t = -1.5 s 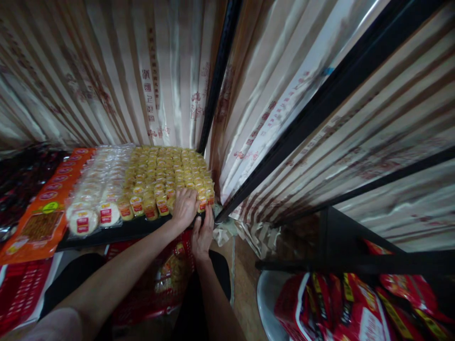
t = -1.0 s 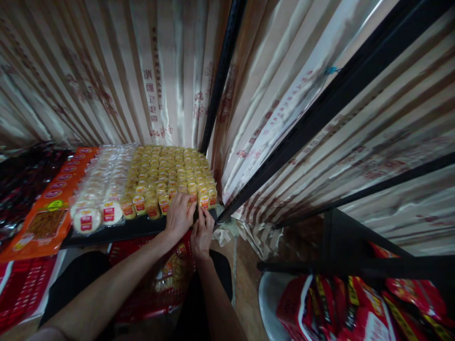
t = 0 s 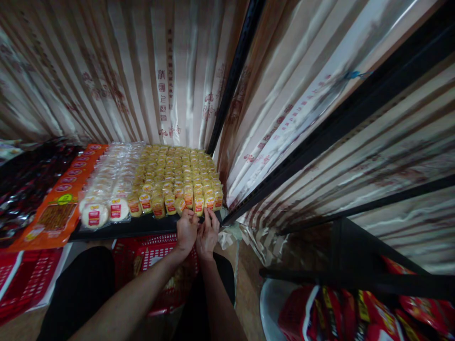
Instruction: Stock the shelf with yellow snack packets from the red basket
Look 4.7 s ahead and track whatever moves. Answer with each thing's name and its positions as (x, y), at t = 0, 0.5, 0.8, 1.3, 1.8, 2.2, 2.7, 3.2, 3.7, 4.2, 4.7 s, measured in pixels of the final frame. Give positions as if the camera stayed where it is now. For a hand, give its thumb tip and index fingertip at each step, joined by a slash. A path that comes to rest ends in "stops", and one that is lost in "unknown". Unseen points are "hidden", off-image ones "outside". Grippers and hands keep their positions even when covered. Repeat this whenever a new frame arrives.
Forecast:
left hand: (195, 215)/(195, 216) (199, 211)/(201, 211) (195, 218)/(196, 216) (183, 212)/(177, 208) (186, 209)/(185, 205) (186, 209)/(186, 208) (185, 208)/(185, 208) (172, 215)/(170, 208) (175, 210)/(168, 206) (179, 207)/(173, 205) (178, 207)/(174, 205)
right hand: (205, 222)/(206, 208) (202, 221)/(205, 208) (206, 223)/(206, 208) (207, 224)/(206, 208) (206, 225)/(206, 208) (206, 224)/(205, 208) (201, 224)/(197, 209) (191, 224)/(186, 208) (192, 224)/(186, 208) (192, 224)/(186, 208) (187, 223)/(181, 209)

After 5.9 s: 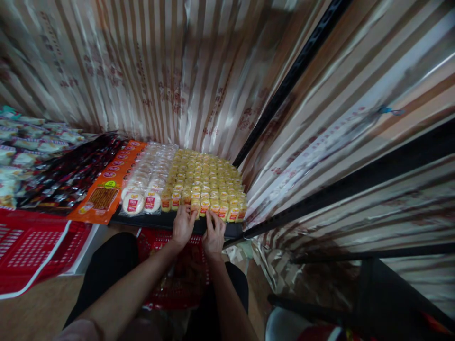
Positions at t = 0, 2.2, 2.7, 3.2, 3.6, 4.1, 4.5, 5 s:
yellow snack packet with red label: hidden hidden hidden hidden hidden (176, 242) (182, 214) (185, 205)
left hand: (195, 211)/(193, 208) (162, 262)/(163, 260) unknown

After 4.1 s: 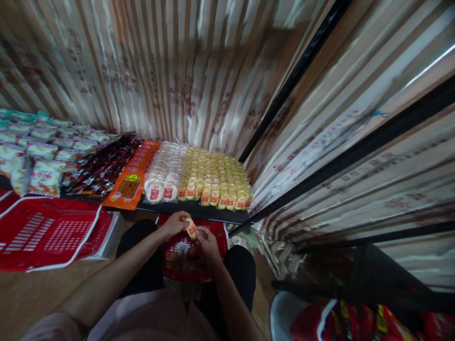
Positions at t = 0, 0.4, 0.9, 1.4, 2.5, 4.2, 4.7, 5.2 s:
yellow snack packet with red label: (191, 228) (195, 204) (198, 195) stops
left hand: (189, 223)/(191, 218) (192, 200)/(194, 193) (195, 195)/(199, 189) (195, 196)/(196, 188) (198, 198)/(198, 198) unknown
right hand: (196, 230)/(196, 229) (200, 217)/(196, 209) (199, 212)/(196, 202) (200, 213)/(197, 199) (208, 211)/(206, 198) unknown

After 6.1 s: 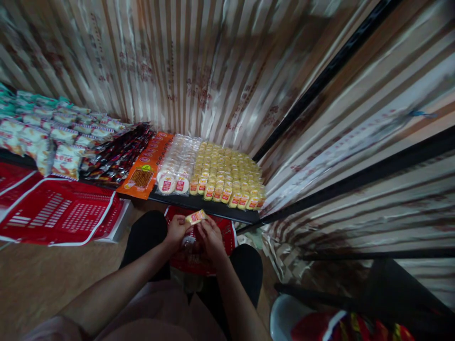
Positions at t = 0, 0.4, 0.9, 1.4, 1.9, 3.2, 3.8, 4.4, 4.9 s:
yellow snack packet with red label: (196, 218) (202, 218) (197, 193) (202, 191) stops
left hand: (190, 223)/(187, 219) (197, 222)/(197, 212) (194, 194)/(193, 190) (199, 193)/(198, 187) (199, 193)/(199, 193) (196, 196)/(196, 196) unknown
right hand: (203, 220)/(204, 217) (202, 220)/(202, 213) (209, 205)/(204, 195) (210, 206)/(206, 194) (210, 206)/(207, 194) (214, 221)/(211, 212) unknown

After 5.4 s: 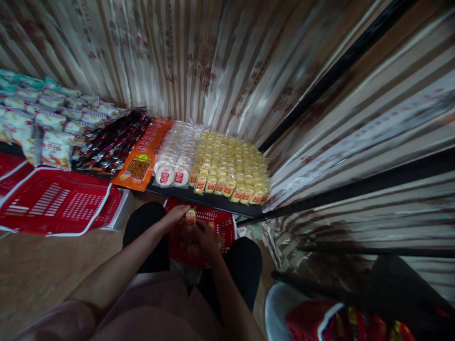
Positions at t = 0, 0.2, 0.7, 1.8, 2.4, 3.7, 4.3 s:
yellow snack packet with red label: (190, 220) (192, 216) (186, 190) (193, 182) stops
left hand: (192, 207)/(192, 213) (195, 213)/(193, 210) (185, 188)/(184, 182) (192, 183)/(190, 175) (194, 182)/(193, 174) (193, 185)/(192, 180) (191, 187)/(191, 181)
right hand: (194, 225)/(192, 221) (195, 221)/(191, 216) (196, 203)/(195, 189) (201, 199)/(200, 185) (202, 198)/(201, 184) (227, 185)/(248, 183) (235, 187)/(255, 185)

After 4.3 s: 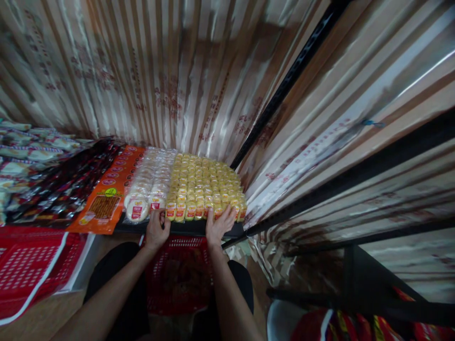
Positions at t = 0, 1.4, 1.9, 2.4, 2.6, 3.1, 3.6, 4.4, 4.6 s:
yellow snack packet with red label: hidden hidden hidden hidden (193, 258) (195, 254) (185, 259) (201, 234) (207, 221)

